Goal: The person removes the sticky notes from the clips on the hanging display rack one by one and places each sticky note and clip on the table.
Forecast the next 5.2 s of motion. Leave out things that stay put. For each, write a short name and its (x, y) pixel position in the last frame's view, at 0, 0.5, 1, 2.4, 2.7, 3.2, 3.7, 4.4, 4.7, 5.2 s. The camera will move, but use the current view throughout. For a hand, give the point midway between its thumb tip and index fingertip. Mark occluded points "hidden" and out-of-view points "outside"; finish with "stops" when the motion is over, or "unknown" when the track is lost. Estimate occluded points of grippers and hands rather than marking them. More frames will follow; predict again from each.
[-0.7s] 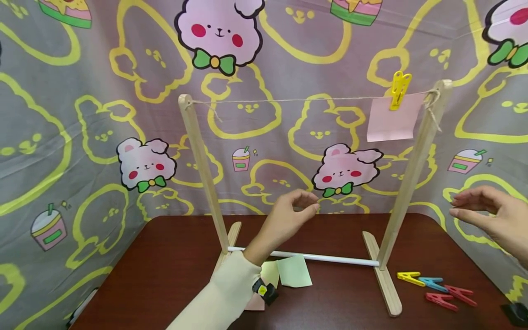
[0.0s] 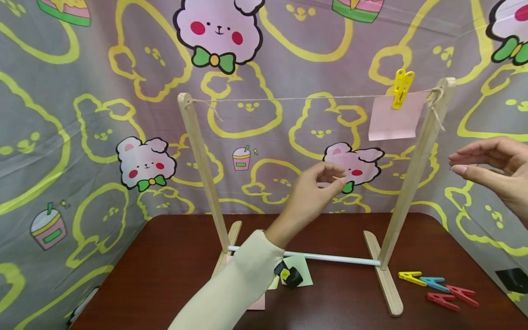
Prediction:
yellow clothespin: (402, 88) (402, 88) (402, 88) (401, 88) (401, 89) (401, 88) (400, 90) (403, 85) (404, 81) (404, 78)
left hand: (347, 177) (357, 155) (371, 137) (382, 133) (382, 133) (382, 132) (381, 134) (382, 134) (382, 136) (377, 139)
right hand: (457, 160) (464, 134) (454, 112) (408, 78) (407, 75) (405, 72) (403, 76) (407, 70) (411, 65) (415, 60)

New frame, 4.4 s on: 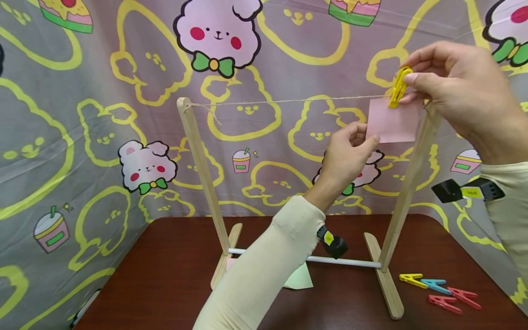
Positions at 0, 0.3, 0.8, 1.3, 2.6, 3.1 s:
pink sticky note: (393, 121) (392, 123) (389, 126) (366, 150) (306, 227) (297, 258)
yellow clothespin: (399, 87) (400, 84) (400, 80) (412, 72) (452, 132) (457, 168)
left hand: (379, 136) (379, 138) (374, 141) (352, 158) (294, 225) (285, 257)
right hand: (402, 73) (406, 68) (409, 63) (422, 54) (464, 117) (468, 155)

